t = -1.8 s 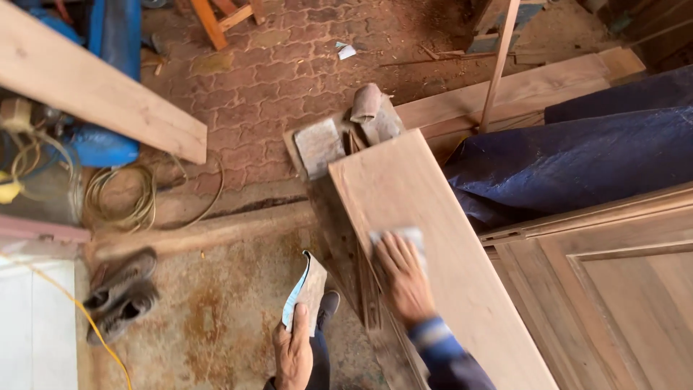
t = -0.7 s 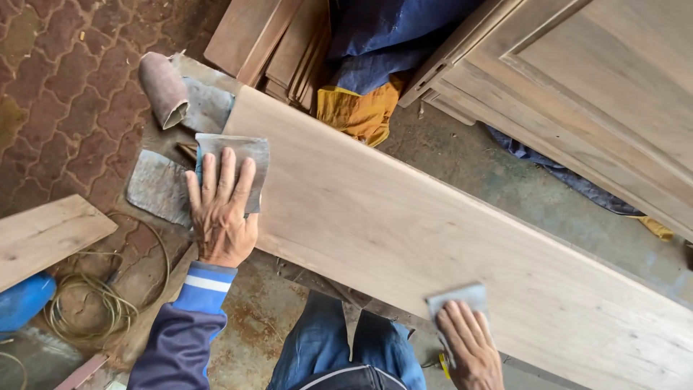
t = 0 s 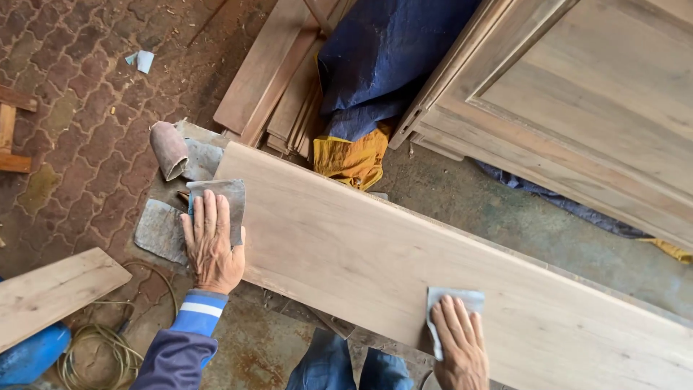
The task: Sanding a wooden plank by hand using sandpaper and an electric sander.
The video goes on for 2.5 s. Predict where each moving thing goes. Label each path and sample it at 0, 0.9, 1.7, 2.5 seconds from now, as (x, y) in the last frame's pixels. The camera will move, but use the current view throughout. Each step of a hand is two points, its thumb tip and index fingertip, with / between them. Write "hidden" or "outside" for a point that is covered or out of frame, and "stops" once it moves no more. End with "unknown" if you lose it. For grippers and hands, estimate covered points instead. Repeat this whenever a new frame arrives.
folded gray sandpaper with blue backing: (217, 210) (260, 214) (345, 200) (483, 313)
folded pale gray sandpaper: (455, 314) (628, 354) (620, 350) (618, 349)
left hand: (244, 233)/(221, 199) (282, 234)/(283, 220) (366, 228)/(359, 194) (460, 330)/(487, 303)
right hand: (448, 338)/(434, 300) (601, 356)/(612, 346) (592, 348)/(609, 337) (583, 341)/(608, 332)

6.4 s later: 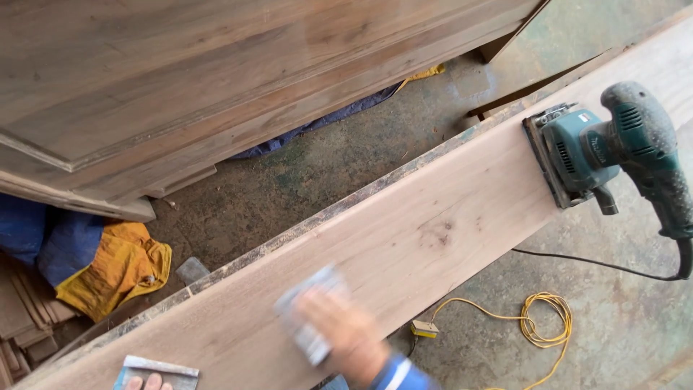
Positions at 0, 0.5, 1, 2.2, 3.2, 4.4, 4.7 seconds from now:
folded gray sandpaper with blue backing: hidden (177, 374) outside outside outside outside outside
folded pale gray sandpaper: (313, 312) (299, 359) (324, 367) outside outside outside outside
right hand: (322, 323)/(304, 300) (308, 370)/(299, 341) (301, 389)/(307, 368) outside outside outside outside

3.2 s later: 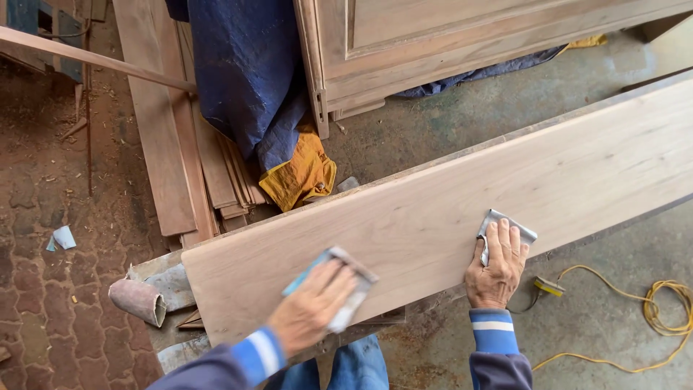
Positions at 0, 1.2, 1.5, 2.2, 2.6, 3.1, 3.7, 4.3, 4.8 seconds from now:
folded gray sandpaper with blue backing: (334, 286) (242, 331) (237, 327) (237, 324) (242, 325) (471, 231) (270, 295) (231, 351) (227, 352)
folded pale gray sandpaper: (505, 235) (392, 250) (337, 263) (456, 211) (303, 256) (564, 158) (414, 216) (415, 232) (363, 266)
left hand: (341, 296)/(353, 277) (242, 358)/(253, 324) (239, 358)/(250, 321) (237, 353)/(247, 316) (235, 353)/(252, 318) (486, 263)/(478, 226) (306, 295)/(262, 285) (254, 350)/(227, 346) (250, 355)/(224, 350)
right hand: (479, 240)/(490, 225) (374, 266)/(380, 238) (330, 280)/(319, 254) (428, 218)/(433, 204) (315, 284)/(285, 258) (547, 169)/(550, 155) (431, 237)/(398, 231) (425, 250)/(402, 248) (380, 273)/(353, 283)

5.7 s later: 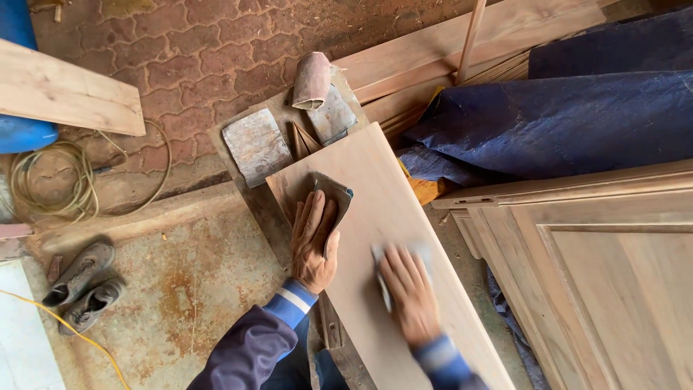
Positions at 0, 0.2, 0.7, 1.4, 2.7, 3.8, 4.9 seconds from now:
folded gray sandpaper with blue backing: (330, 208) (332, 206) (331, 205) (309, 218) (262, 176) (244, 258) (237, 327)
folded pale gray sandpaper: (401, 271) (370, 183) (410, 235) (348, 164) (308, 181) (415, 388) (392, 382)
left hand: (335, 232)/(325, 201) (337, 230)/(325, 198) (336, 231)/(329, 201) (316, 241)/(309, 209) (265, 192)/(265, 173) (241, 275)/(241, 245) (248, 343)/(242, 306)
right hand: (388, 287)/(382, 258) (357, 204)/(354, 175) (392, 255)/(391, 225) (330, 189)/(327, 155) (286, 208)/(286, 169) outside/(398, 381) outside/(369, 368)

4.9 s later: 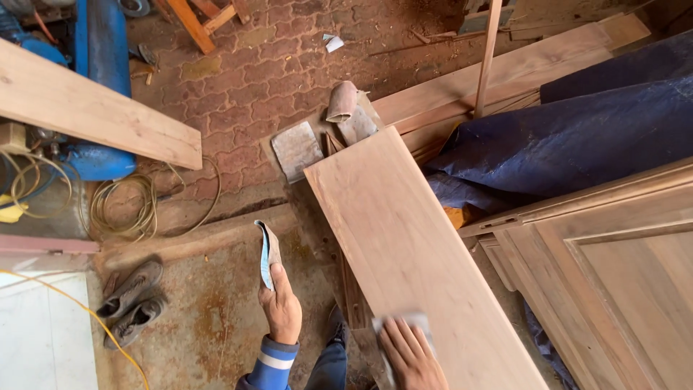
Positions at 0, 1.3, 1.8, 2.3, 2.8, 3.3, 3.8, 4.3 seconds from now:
folded gray sandpaper with blue backing: (269, 255) (405, 266) (356, 151) (333, 172) (343, 173) (334, 175) (324, 171) (321, 174)
folded pale gray sandpaper: (403, 338) hidden hidden (513, 334) (396, 128) (384, 138) (420, 254) (450, 273)
left hand: (276, 265)/(273, 243) (407, 288)/(427, 271) (385, 172)/(378, 143) (358, 194)/(362, 171) (362, 197)/(354, 164) (353, 189)/(345, 168) (345, 186)/(332, 164) (336, 186)/(320, 166)

